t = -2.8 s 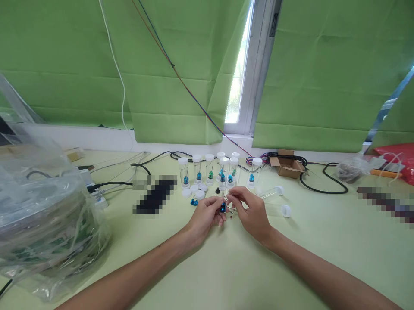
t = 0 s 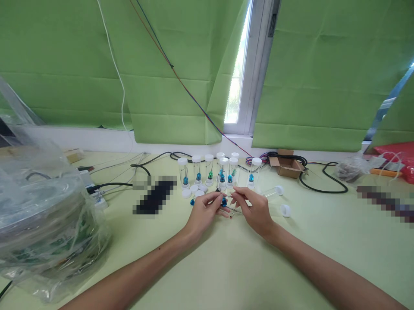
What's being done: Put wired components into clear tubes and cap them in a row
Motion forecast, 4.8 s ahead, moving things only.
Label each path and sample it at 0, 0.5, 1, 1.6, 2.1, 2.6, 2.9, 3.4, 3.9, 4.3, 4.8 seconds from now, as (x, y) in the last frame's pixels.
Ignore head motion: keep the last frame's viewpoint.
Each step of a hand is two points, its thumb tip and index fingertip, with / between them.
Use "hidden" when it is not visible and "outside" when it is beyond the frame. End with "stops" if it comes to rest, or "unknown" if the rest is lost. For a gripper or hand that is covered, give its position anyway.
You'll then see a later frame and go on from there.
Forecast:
right hand: (236, 195)/(231, 191) (237, 193)/(235, 192) (236, 192)/(235, 191) (234, 191)/(235, 193) (235, 190)/(237, 197) (236, 189)/(238, 202) (236, 189)/(237, 202) (236, 188)/(235, 202) (236, 189)/(235, 198) (238, 187)/(237, 194) (239, 187)/(236, 190)

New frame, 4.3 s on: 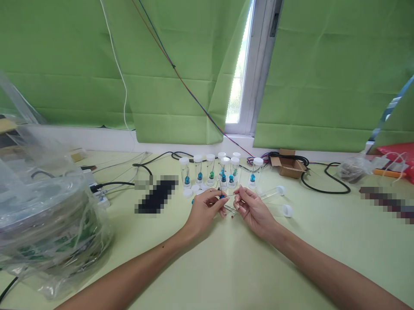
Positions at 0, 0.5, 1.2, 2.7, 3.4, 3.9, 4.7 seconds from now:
right hand: (240, 186)/(238, 194) (241, 187)/(237, 190) (242, 185)/(238, 197) (239, 188)/(237, 195) (240, 188)/(234, 201) stops

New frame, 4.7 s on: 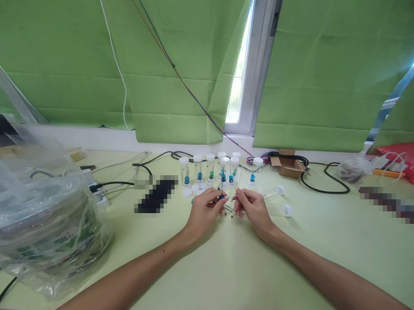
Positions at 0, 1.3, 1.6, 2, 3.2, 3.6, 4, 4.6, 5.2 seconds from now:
right hand: (237, 189)/(234, 202) (237, 190)/(235, 202) (236, 190)/(235, 203) (236, 191)/(235, 203) (236, 191)/(236, 206) (235, 190)/(237, 207) (235, 190)/(235, 207) (234, 191)/(232, 198) (234, 193)/(231, 193)

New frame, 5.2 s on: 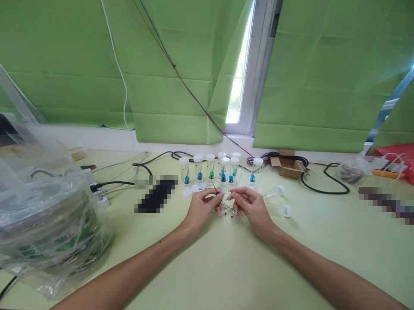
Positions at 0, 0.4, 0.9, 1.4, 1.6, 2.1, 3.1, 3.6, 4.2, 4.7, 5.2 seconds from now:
blue wired component: (217, 195) (219, 195) (220, 196) (220, 197) (220, 197) (221, 201) (221, 205) (221, 205) (220, 203) (220, 197) (223, 199)
left hand: (226, 194)/(225, 196) (228, 196)/(226, 198) (228, 197)/(227, 199) (228, 198)/(228, 200) (228, 198)/(228, 198) (225, 191)/(229, 197) (225, 193)/(226, 210) (225, 193)/(225, 207) (224, 192)/(225, 204) (228, 196)/(229, 198) (230, 199)/(231, 198)
right hand: (234, 193)/(231, 193) (235, 191)/(234, 198) (236, 189)/(235, 198) (236, 189)/(235, 198) (237, 189)/(235, 199) (234, 194)/(238, 210) (233, 202)/(242, 214) (232, 196)/(234, 212) (235, 190)/(233, 210) stops

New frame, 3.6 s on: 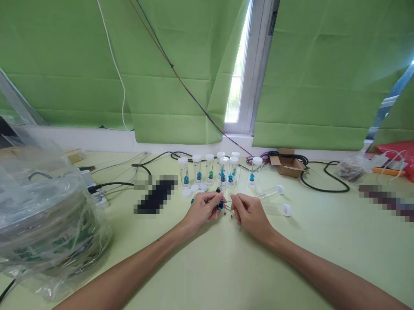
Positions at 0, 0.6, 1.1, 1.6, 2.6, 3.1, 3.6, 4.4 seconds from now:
left hand: (224, 193)/(225, 207) (223, 192)/(224, 204) (227, 196)/(228, 198) (229, 199)/(230, 197) (233, 201)/(234, 202) (229, 200)/(227, 202) (231, 199)/(227, 198) (230, 202)/(222, 201)
right hand: (231, 196)/(234, 212) (234, 189)/(232, 210) (233, 190)/(233, 207) (232, 191)/(231, 207) (237, 188)/(235, 205) (235, 187)/(236, 205) (234, 189)/(236, 207) (234, 192)/(236, 210)

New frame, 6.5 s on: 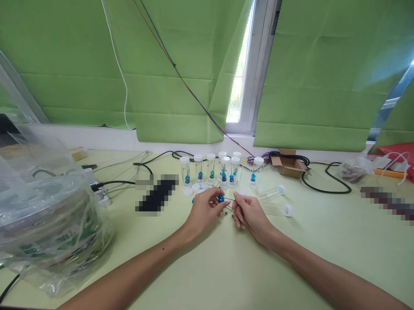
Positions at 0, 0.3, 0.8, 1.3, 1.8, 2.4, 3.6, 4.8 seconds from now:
right hand: (234, 191)/(234, 209) (234, 190)/(236, 208) (234, 189)/(239, 209) (236, 188)/(234, 201) (235, 194)/(233, 197) (235, 194)/(235, 204) stops

